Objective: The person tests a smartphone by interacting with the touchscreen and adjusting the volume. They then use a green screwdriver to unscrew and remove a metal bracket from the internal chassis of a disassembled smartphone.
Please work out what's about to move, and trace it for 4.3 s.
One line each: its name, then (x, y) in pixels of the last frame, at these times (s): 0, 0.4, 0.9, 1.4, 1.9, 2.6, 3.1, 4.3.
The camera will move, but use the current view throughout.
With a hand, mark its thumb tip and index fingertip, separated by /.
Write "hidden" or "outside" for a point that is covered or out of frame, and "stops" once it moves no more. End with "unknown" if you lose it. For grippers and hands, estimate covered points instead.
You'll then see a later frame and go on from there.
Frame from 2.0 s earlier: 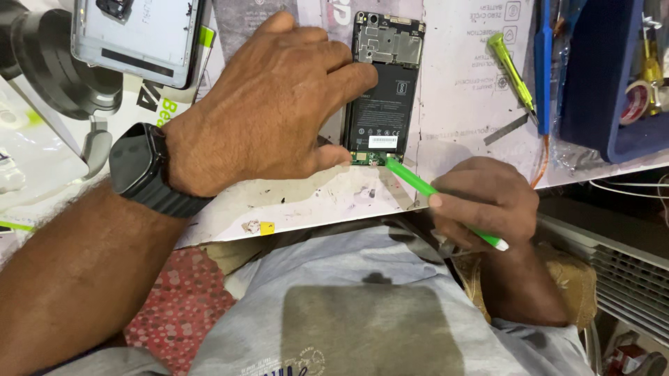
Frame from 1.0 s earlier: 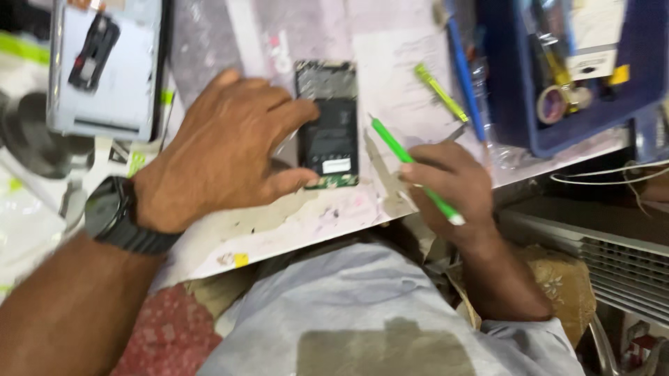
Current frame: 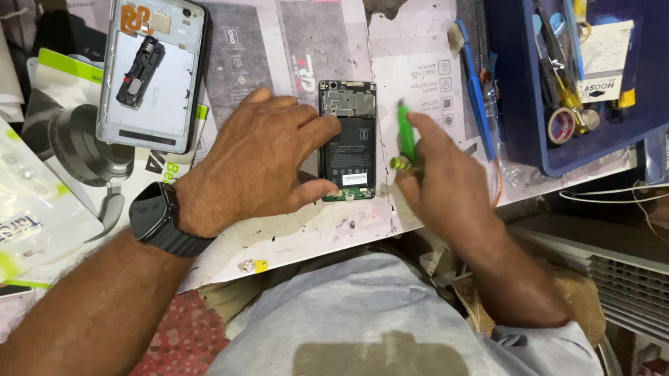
green utility knife: (406, 134) (423, 58) stops
yellow-green precision screwdriver: (400, 164) (490, 121) (434, 83) (411, 97) (400, 106) (421, 92) (406, 109) (394, 117)
left hand: (330, 196)/(329, 133) (334, 184)/(329, 141) (333, 178)/(331, 132) (338, 176)/(333, 132) (340, 177)/(332, 135) (334, 182)/(328, 138) (322, 168)/(329, 138) (322, 166)/(329, 139)
right hand: (409, 169)/(417, 120) (460, 118)/(457, 119) (414, 80)/(473, 27) (411, 92)/(464, 53) (403, 100)/(453, 60) (423, 84)/(479, 52) (402, 104)/(453, 63) (384, 122)/(430, 69)

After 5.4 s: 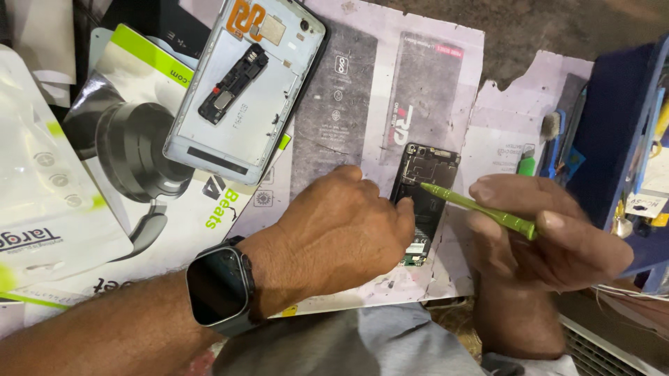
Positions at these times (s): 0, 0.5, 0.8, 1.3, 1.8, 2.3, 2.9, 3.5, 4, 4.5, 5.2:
yellow-green precision screwdriver: (474, 208) (557, 186) (568, 176) (568, 172) (572, 172) (559, 167) (530, 157) (526, 158) (527, 156) (525, 163) (530, 162)
left hand: (379, 235)/(381, 216) (374, 233)/(387, 204) (388, 246)/(391, 198) (388, 252)/(392, 198) (389, 251)/(392, 197) (390, 252)/(392, 197) (390, 254)/(392, 197) (387, 254)/(391, 197) (388, 254)/(391, 198) (385, 251)/(389, 197) (389, 252)/(394, 196)
right hand: (483, 221)/(548, 204) (585, 194)/(654, 188) (603, 180)/outside (595, 170)/outside (593, 174)/outside (578, 163)/(660, 171) (551, 154)/(622, 161) (545, 157)/(610, 165) (543, 160)/(610, 163) (537, 170)/(595, 164) (538, 164)/(583, 153)

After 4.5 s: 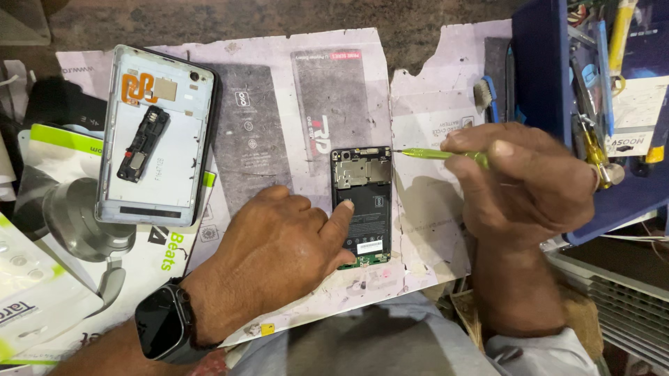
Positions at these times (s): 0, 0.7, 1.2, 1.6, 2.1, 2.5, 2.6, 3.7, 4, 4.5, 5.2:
yellow-green precision screwdriver: (442, 155) (436, 155) (429, 154) (423, 157) (431, 147) (420, 159) (426, 161) (435, 149) (435, 152) (434, 151) (450, 138)
left hand: (347, 265)/(340, 213) (348, 266)/(341, 211) (346, 268)/(339, 211) (341, 271)/(338, 215) (337, 280)/(311, 251) (333, 278)/(308, 248) (336, 277)/(311, 244) (348, 263)/(342, 207) (347, 264)/(343, 206) (348, 264)/(344, 206) (346, 259)/(341, 205)
right hand: (460, 157)/(500, 142) (450, 154)/(473, 138) (447, 153)/(467, 145) (438, 161)/(464, 145) (460, 147)/(463, 134) (443, 162)/(457, 156) (436, 159)/(451, 153) (448, 152)/(474, 137) (438, 155)/(469, 140) (436, 156)/(465, 140) (458, 137)/(496, 117)

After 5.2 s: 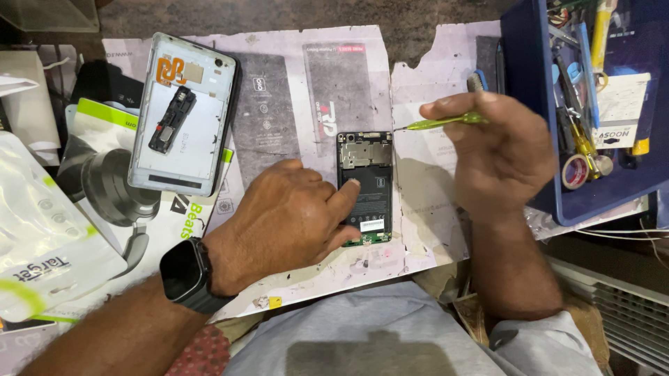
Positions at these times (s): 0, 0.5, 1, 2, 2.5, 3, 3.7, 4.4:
yellow-green precision screwdriver: (443, 122) (425, 171) (463, 123) (442, 142) (435, 145) (432, 143) (411, 152) (406, 150)
left hand: (352, 240)/(347, 190) (362, 200)/(343, 198) (186, 140)/(188, 148) (355, 180)/(343, 146) (357, 181)/(340, 155) stops
right hand: (451, 125)/(480, 99) (446, 166)/(477, 144) (489, 123)/(517, 108) (455, 136)/(504, 128) (452, 142)/(499, 125) (453, 140)/(498, 123) (416, 163)/(442, 147) (419, 154)/(436, 141)

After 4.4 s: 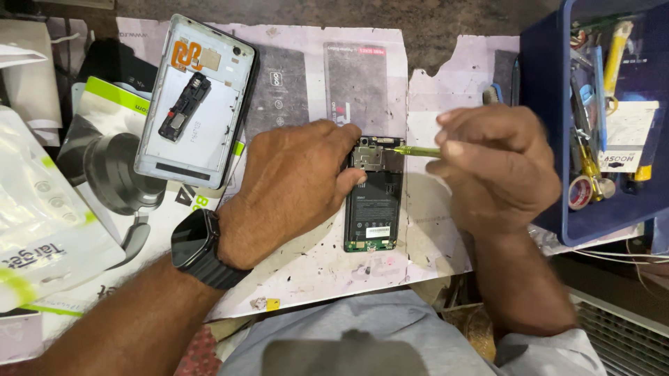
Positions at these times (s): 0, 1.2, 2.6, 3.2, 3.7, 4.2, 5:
yellow-green precision screwdriver: (418, 151) (413, 146) (413, 141) (416, 141) (421, 139) (435, 128) (429, 133)
right hand: (431, 157)/(450, 145) (416, 153)/(439, 134) (430, 145)/(444, 121) (431, 143)/(444, 122) (430, 141)/(446, 105) (448, 133)/(475, 97) (435, 131)/(459, 103)

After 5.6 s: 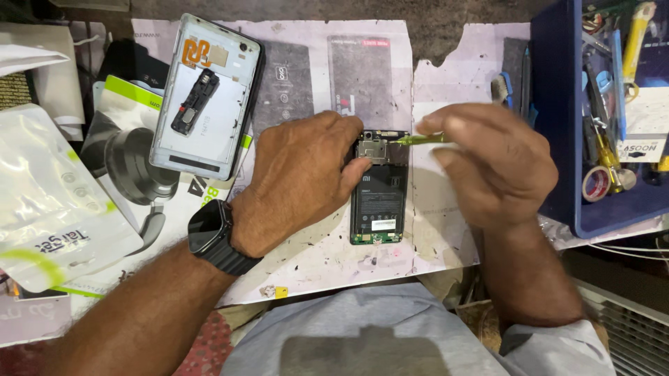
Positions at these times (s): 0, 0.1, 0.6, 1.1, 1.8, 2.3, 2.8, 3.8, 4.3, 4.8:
yellow-green precision screwdriver: (420, 140) (418, 142) (437, 132) (451, 137) (461, 125) (438, 146) (416, 133) (406, 140) (371, 145) (375, 136)
left hand: (366, 165)/(349, 145) (366, 163)/(353, 142) (365, 166)/(350, 144) (370, 167)/(361, 140) (195, 128)/(196, 128) (357, 174)/(345, 122) (362, 182)/(343, 141) (361, 183)/(337, 146) stops
right hand: (431, 144)/(446, 120) (431, 148)/(450, 129) (450, 133)/(467, 103) (465, 138)/(495, 103) (491, 118)/(512, 94) (454, 133)/(499, 112) (440, 132)/(485, 111) (421, 139)/(457, 114) (389, 148)/(397, 135) (395, 143)/(399, 122)

